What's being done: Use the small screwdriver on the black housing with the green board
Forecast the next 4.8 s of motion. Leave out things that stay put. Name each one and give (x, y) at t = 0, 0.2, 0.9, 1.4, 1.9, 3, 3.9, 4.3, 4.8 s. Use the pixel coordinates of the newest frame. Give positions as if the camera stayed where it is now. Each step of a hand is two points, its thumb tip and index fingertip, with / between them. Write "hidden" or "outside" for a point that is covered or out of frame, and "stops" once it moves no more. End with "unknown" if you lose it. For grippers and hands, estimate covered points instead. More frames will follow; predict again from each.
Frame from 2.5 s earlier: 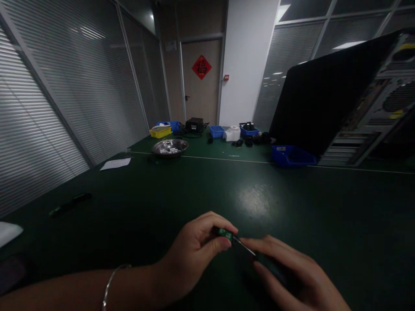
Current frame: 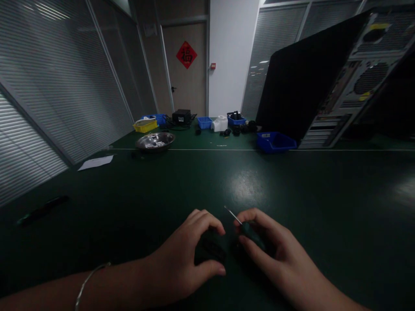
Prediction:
small green-handled screwdriver: (246, 230) (253, 222) (247, 234) (248, 228) (247, 228) (240, 243) (249, 239) (247, 240) (245, 247)
black plastic housing: (213, 250) (214, 251) (212, 253) (203, 261) (202, 256) (204, 249) (210, 260) (214, 254) (220, 248)
small green circuit board: hidden hidden hidden (233, 242) (230, 244) (227, 246) (238, 239) (233, 242) (228, 253)
left hand: (222, 272)/(226, 240) (228, 281)/(224, 245) (224, 270)/(218, 254) (205, 289)/(231, 260) (214, 285)/(233, 254) (228, 260)/(226, 258) (194, 276)/(246, 267) (215, 280)/(239, 251) (227, 281)/(232, 241)
right hand: (243, 236)/(236, 230) (248, 237)/(241, 228) (244, 246)/(235, 241) (235, 231)/(234, 229) (232, 234)/(233, 230) (234, 252)/(228, 249) (244, 246)/(235, 235) (241, 253)/(232, 241) (238, 263)/(229, 252)

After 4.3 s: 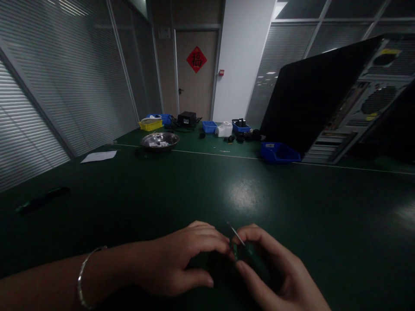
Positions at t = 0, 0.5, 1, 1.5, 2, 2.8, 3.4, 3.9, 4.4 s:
small green-handled screwdriver: (249, 251) (247, 258) (243, 256) (243, 257) (239, 263) (245, 254) (246, 252) (242, 252) (242, 253)
black plastic housing: (214, 262) (221, 257) (220, 255) (222, 256) (220, 252) (220, 240) (220, 235) (209, 230) (208, 230)
small green circuit board: (234, 251) (229, 263) (227, 258) (228, 259) (226, 258) (219, 247) (214, 237) (210, 230) (210, 232)
left hand: (214, 290)/(240, 262) (227, 293)/(233, 250) (226, 287)/(233, 249) (225, 286)/(232, 246) (229, 274)/(230, 251) (223, 256)/(230, 236) (221, 246)/(228, 231) (220, 244)/(226, 231) (220, 242)/(226, 231)
right hand: (242, 264)/(234, 251) (239, 274)/(231, 262) (236, 266)/(226, 258) (239, 269)/(226, 258) (237, 272)/(219, 257) (241, 263)/(229, 251) (242, 258)/(228, 239) (238, 259)/(222, 242) (239, 259)/(222, 246)

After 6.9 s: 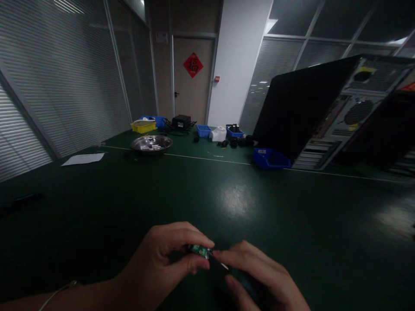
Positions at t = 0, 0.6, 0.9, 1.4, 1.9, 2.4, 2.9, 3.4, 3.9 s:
small green-handled screwdriver: hidden (234, 272) (235, 264) (235, 260) (235, 259) (232, 276) (250, 280) (241, 288) (237, 295)
black plastic housing: (200, 251) (199, 246) (196, 243) (197, 284) (203, 287) (203, 243) (214, 277) (214, 278) (212, 272)
small green circuit board: (201, 251) (200, 247) (199, 243) (207, 285) (216, 289) (217, 285) (222, 277) (220, 282) hidden
left hand: (206, 264)/(216, 250) (210, 258)/(214, 248) (206, 262)/(211, 252) outside/(228, 283) outside/(217, 283) (204, 263)/(211, 233) outside/(226, 260) outside/(227, 267) (219, 293)/(222, 276)

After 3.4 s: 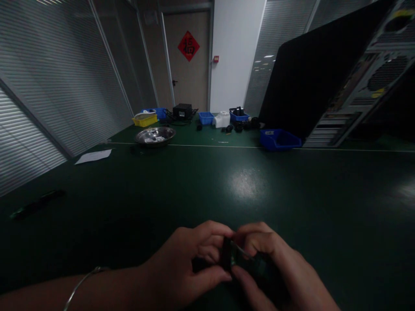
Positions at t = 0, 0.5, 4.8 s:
small green-handled screwdriver: (255, 263) (251, 269) (244, 245)
black plastic housing: (227, 254) (225, 250) (211, 222)
small green circuit board: (233, 257) hidden (213, 222)
left hand: (234, 283)/(239, 245) (233, 267)/(235, 253) (218, 230)/(221, 219)
right hand: (231, 260)/(238, 258) (237, 269)/(235, 271) (241, 250)/(220, 227)

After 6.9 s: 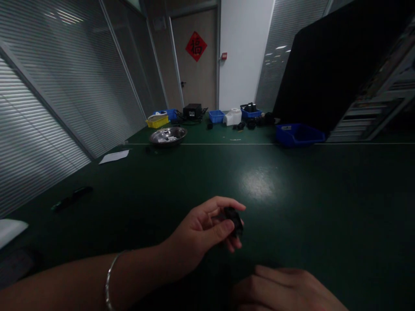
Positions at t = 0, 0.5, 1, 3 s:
small green-handled screwdriver: hidden hidden (303, 260) (280, 258)
black plastic housing: (234, 221) (235, 226) (247, 244) (234, 227)
left hand: (239, 224)/(245, 213) (238, 223)/(244, 212) (251, 244)/(252, 226) (236, 217)/(246, 215)

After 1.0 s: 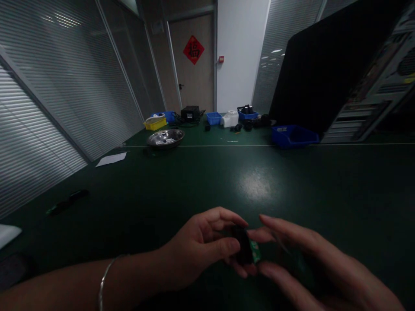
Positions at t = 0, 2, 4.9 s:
small green-handled screwdriver: (295, 259) (273, 258) hidden
black plastic housing: (242, 245) (229, 229) (224, 222)
small green circuit board: (255, 251) hidden (225, 221)
left hand: (245, 245)/(247, 227) (231, 218)/(241, 216) (240, 240)/(229, 221)
right hand: (262, 265)/(259, 224) (246, 246)/(234, 228) unknown

